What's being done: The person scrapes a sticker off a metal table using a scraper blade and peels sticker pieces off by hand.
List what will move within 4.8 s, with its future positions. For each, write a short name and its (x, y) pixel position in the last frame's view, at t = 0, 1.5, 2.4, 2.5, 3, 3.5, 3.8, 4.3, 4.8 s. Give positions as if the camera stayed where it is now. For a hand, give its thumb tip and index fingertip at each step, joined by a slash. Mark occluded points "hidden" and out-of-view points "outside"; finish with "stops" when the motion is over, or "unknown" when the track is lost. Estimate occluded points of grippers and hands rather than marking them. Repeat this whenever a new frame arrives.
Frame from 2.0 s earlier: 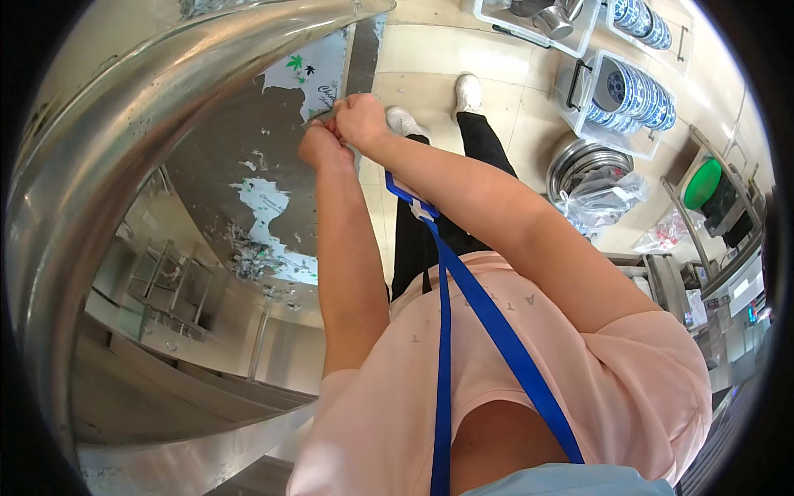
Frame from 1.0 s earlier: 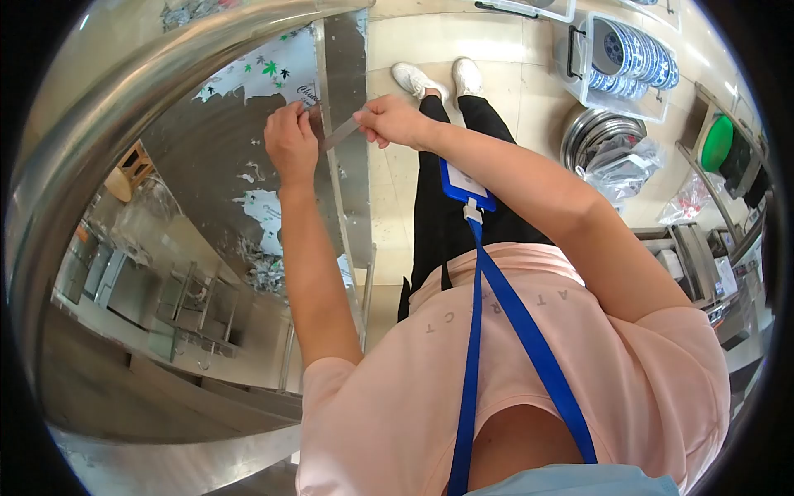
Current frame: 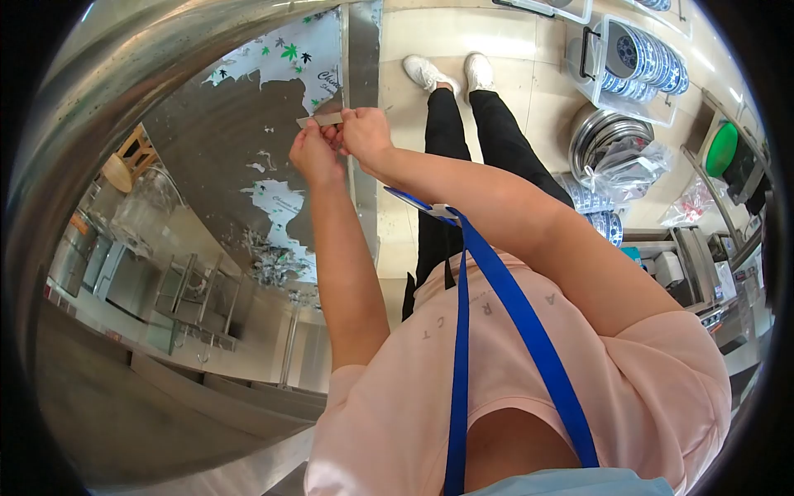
metal scraper blade: (323, 120) (314, 108) (328, 102) (327, 100) (329, 101) (369, 105) (366, 112) (360, 126) (365, 124)
left hand: (310, 120)/(320, 123) (298, 110)/(308, 114) (314, 111)/(321, 108) (312, 112)/(319, 107) (315, 119)/(327, 118) (339, 94)/(321, 75) (330, 96)/(328, 81) (335, 94)/(322, 77) (320, 92)/(307, 85)
right hand: (344, 113)/(340, 127) (336, 106)/(340, 125) (342, 89)/(342, 104) (342, 88)/(342, 102) (348, 92)/(354, 108) (389, 92)/(399, 110) (388, 97)/(395, 117) (382, 115)/(384, 130) (385, 115)/(388, 129)

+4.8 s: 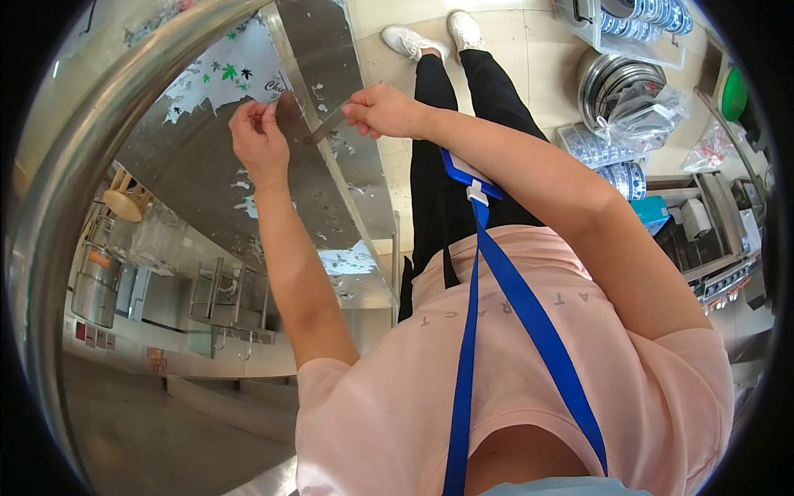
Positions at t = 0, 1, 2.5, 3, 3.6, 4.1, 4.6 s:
left hand: (269, 105)/(254, 102) (272, 106)/(256, 104) (271, 110)/(242, 104) (242, 103)/(224, 93) (222, 105)/(214, 89) (269, 91)/(255, 66) (247, 88)/(240, 75)
right hand: (346, 110)/(355, 124) (335, 104)/(346, 120) (338, 102)/(346, 116) (343, 97)/(352, 113) stops

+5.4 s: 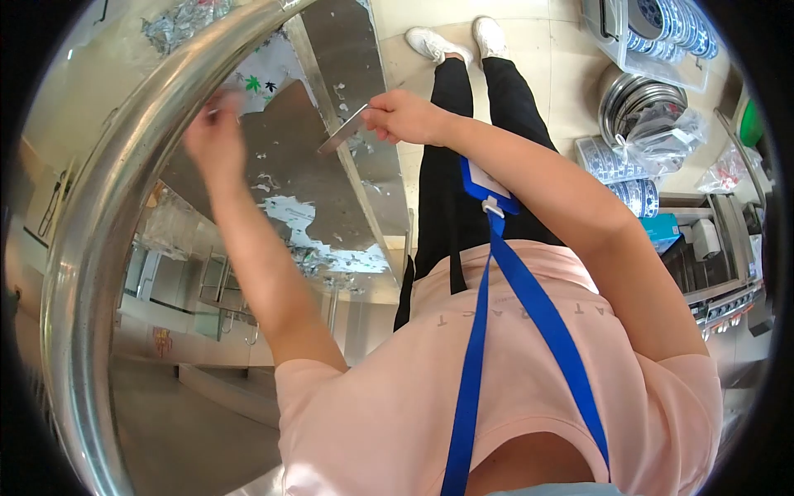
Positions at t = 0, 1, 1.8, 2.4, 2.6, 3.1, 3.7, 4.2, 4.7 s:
metal scraper blade: (344, 130) (352, 133) (356, 126) (354, 129) (354, 130) (349, 137) (354, 141) (357, 188) (345, 189)
crumpled sticker piece: hidden hidden (269, 87) (276, 83) (269, 83) (193, 191) (266, 189) hidden hidden
left hand: (232, 104)/(215, 95) (216, 96)/(197, 93) (271, 81)/(239, 83) (285, 77)/(258, 70) (265, 79)/(239, 82) (182, 194)/(179, 199) (254, 199)/(242, 198) (344, 211)/(359, 204) (344, 192)/(355, 195)
right hand: (367, 113)/(375, 127) (371, 117)/(382, 131) (373, 107)/(384, 120) (373, 109)/(381, 124) (374, 111)/(383, 126) (367, 119)/(377, 131) (372, 126)/(378, 142) (377, 178)/(378, 190) (367, 177)/(365, 189)

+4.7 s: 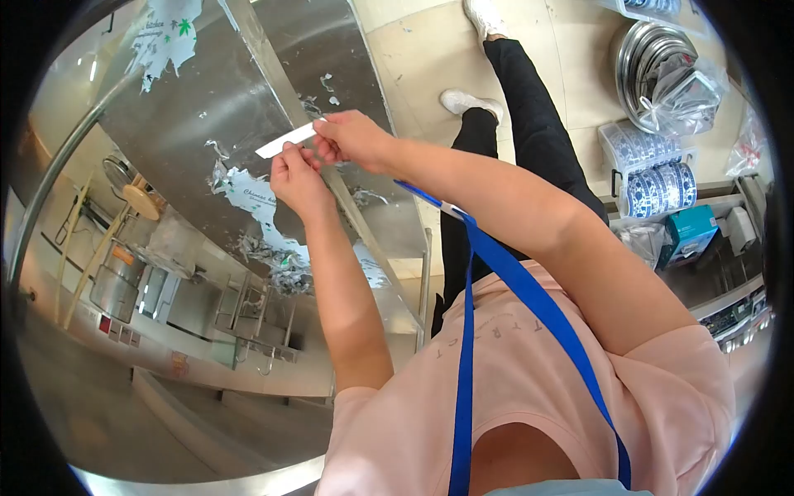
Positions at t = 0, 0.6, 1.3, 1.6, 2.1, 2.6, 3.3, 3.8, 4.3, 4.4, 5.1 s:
metal scraper blade: (288, 140) (282, 123) (259, 96) (248, 77) (257, 74) (232, 46) (218, 36) (234, 47) (218, 45) (218, 44) (214, 50)
left hand: (285, 143)/(302, 148) (276, 121)/(294, 128) (250, 96)/(269, 102) (239, 77)/(258, 81) (249, 72)/(272, 77) (221, 53)/(241, 57) (215, 46)/(230, 47) (221, 55)/(237, 56) (211, 51)/(229, 53) (210, 48)/(227, 50) (209, 57)/(221, 57)
right hand: (316, 124)/(316, 141) (309, 104)/(309, 121) (290, 78)/(286, 94) (279, 58)/(275, 74) (288, 53)/(282, 68) (257, 25)/(253, 45) (249, 14)/(255, 35) (258, 30)/(263, 51) (246, 25)/(252, 47) (246, 21)/(252, 43) (233, 29)/(242, 51)

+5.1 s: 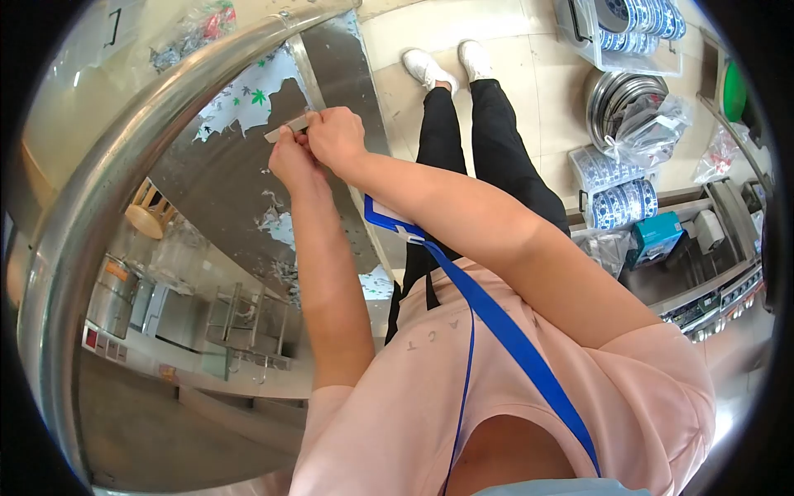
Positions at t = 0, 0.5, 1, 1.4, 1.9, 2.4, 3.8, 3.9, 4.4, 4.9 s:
metal scraper blade: (290, 126) (294, 131) (286, 109) (282, 117) (286, 116) (285, 107) (282, 119) (278, 113) (281, 116) (279, 110)
left hand: (283, 130)/(296, 133) (284, 129)/(299, 132) (276, 108)/(290, 110) (273, 118)/(289, 118) (277, 116)/(291, 118) (277, 110)/(291, 104) (286, 111)/(297, 116) (286, 108)/(296, 111) (288, 106)/(296, 103) (287, 101)/(296, 97)
right hand: (313, 114)/(316, 132) (315, 115)/(320, 132) (307, 88)/(314, 104) (305, 98)/(309, 116) (309, 99)/(312, 117) (305, 90)/(307, 109) (305, 102)/(310, 115) (303, 100)/(309, 113) (303, 95)/(313, 111) (301, 92)/(310, 108)

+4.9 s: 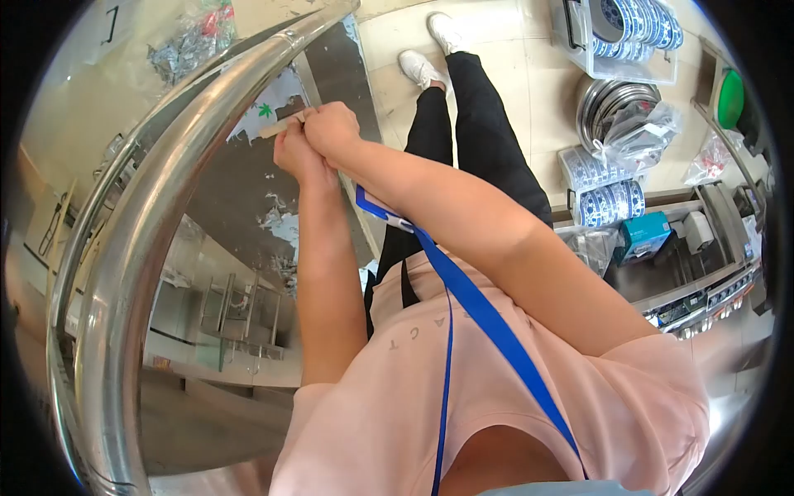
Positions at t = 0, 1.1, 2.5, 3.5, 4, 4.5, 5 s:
metal scraper blade: (285, 124) (287, 121) (279, 90) (418, 17) (454, 41) (453, 45) (359, 65)
left hand: (293, 116)/(301, 112) (296, 110)/(300, 107) (294, 82)/(294, 76) (319, 77)/(301, 89) (309, 71)/(291, 81) (309, 76)/(303, 79) (302, 147)/(300, 146)
right hand: (306, 108)/(314, 122) (307, 101)/(314, 113) (299, 79)/(309, 87) (445, 26)/(437, 40) (478, 50)/(470, 61) (476, 54)/(468, 66) (389, 61)/(383, 77)

